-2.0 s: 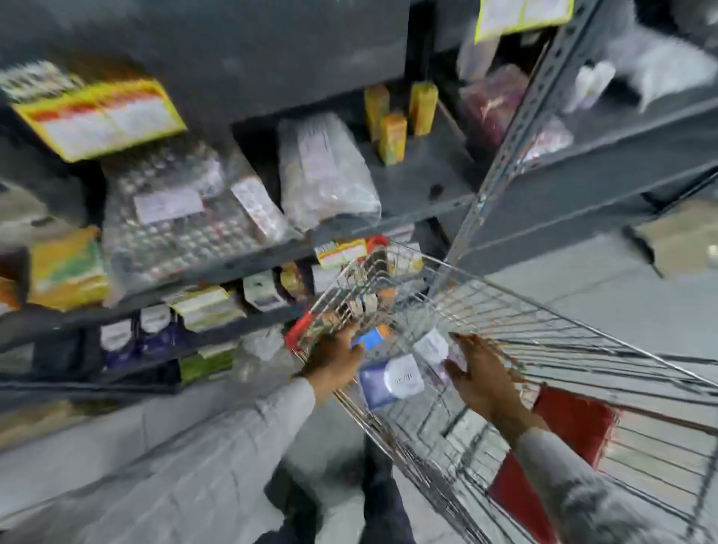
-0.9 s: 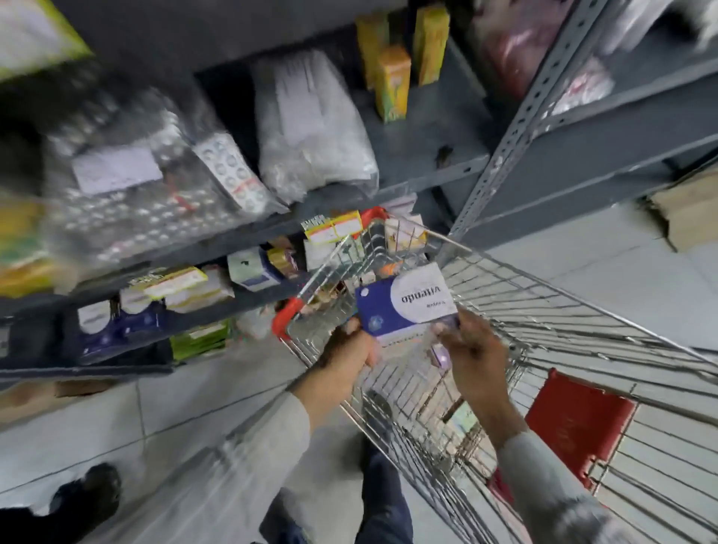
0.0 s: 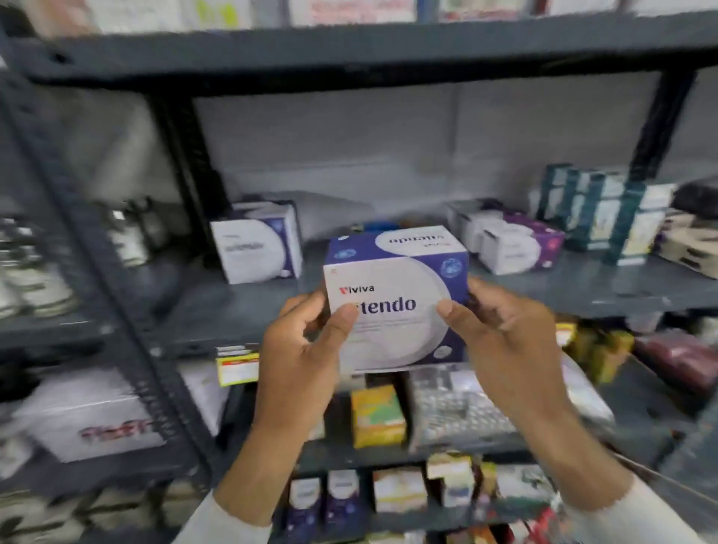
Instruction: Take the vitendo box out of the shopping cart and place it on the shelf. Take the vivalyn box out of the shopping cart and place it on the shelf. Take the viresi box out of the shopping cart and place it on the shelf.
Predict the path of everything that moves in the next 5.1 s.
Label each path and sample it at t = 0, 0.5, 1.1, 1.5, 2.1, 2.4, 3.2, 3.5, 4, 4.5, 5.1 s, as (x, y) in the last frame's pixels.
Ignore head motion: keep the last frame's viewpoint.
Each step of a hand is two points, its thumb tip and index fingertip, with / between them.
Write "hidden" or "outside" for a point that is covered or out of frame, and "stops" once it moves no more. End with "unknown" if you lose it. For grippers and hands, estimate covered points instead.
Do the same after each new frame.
white and navy Vitendo box: (397, 297) (258, 267) (240, 276) stops
blue and orange Vivalyn box: outside outside outside outside outside outside (670, 442) (545, 307) (410, 291) (422, 290) (422, 290)
left hand: (352, 305)/(352, 286) (208, 272)/(208, 252) (295, 298)/(292, 272) (612, 492)/(613, 467) outside outside (565, 406)/(554, 374) (416, 296)/(402, 283) (360, 302)/(342, 294) (361, 292)/(342, 273) outside/(611, 523)
right hand: (447, 303)/(443, 273) (276, 265)/(282, 249) (399, 288)/(394, 269) (674, 489)/(657, 479) outside outside outside/(700, 432) (588, 325)/(569, 292) (436, 285)/(421, 271) (523, 317)/(509, 300) outside

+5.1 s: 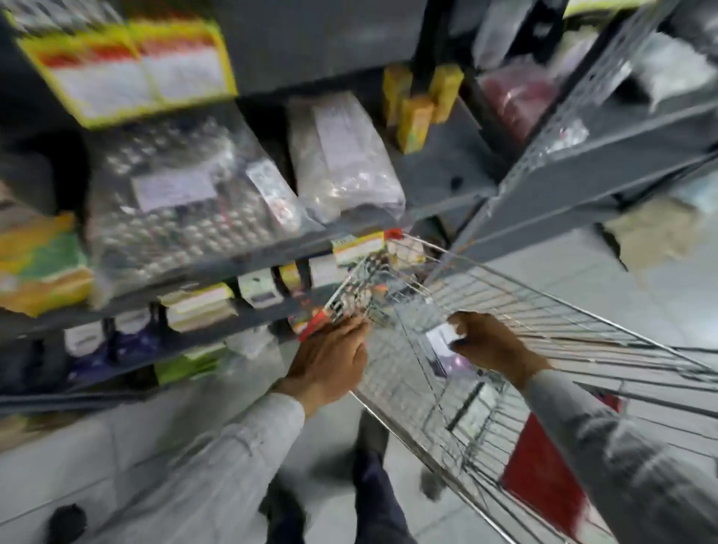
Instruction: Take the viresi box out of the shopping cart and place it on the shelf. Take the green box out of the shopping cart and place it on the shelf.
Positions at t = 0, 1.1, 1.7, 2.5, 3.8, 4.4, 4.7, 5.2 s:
white and purple Viresi box: (449, 349) (441, 320) outside outside stops
tall teal-green and white box: (475, 411) (475, 411) hidden hidden (479, 399) (456, 380) (542, 304) outside
left hand: (365, 343)/(367, 318) (372, 341)/(378, 307) outside outside (385, 383)/(399, 359) (395, 380)/(399, 353) (463, 284)/(479, 253) outside
right hand: (456, 348)/(449, 324) (435, 351)/(467, 305) unknown

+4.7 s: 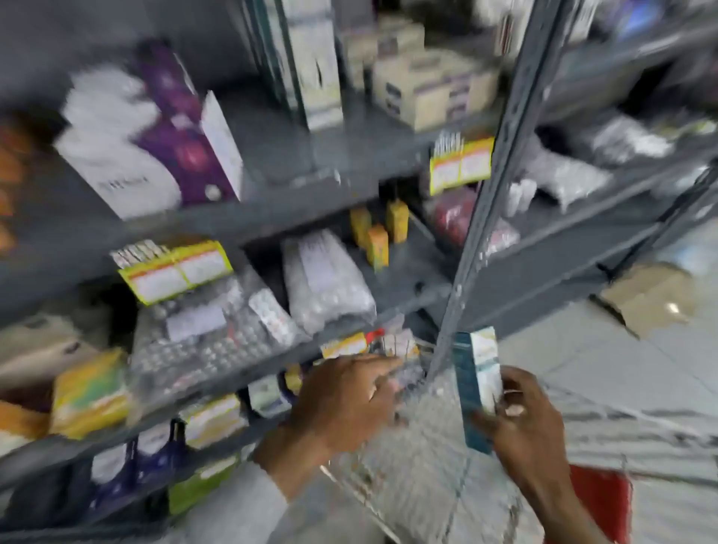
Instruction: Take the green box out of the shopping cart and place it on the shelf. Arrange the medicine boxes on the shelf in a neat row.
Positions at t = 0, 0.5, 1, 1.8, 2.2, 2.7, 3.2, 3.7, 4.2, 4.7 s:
tall teal-green and white box: (478, 387) (418, 114) (333, 83) (346, 76) stops
left hand: (393, 377)/(407, 352) (336, 184)/(298, 135) (318, 207)/(295, 144) (36, 157)/(25, 87) outside outside outside outside outside outside
right hand: (469, 417)/(490, 385) (407, 150)/(442, 82) (310, 114)/(352, 62) (187, 117)/(182, 76) outside outside outside outside outside outside

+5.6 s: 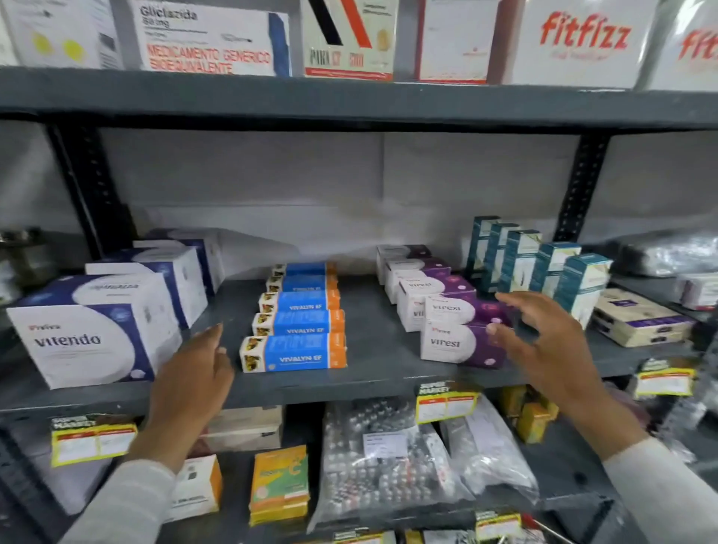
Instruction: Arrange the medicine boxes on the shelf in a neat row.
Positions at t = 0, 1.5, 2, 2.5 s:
tall teal-green and white box: (581, 294) (581, 294) (581, 294) (566, 300)
left hand: (221, 353)/(220, 329) (233, 326)/(224, 299) (418, 368)/(392, 356) (413, 372)/(388, 357)
right hand: (490, 325)/(500, 294) (495, 350)/(514, 289) (604, 326)/(620, 302) (564, 328)/(602, 306)

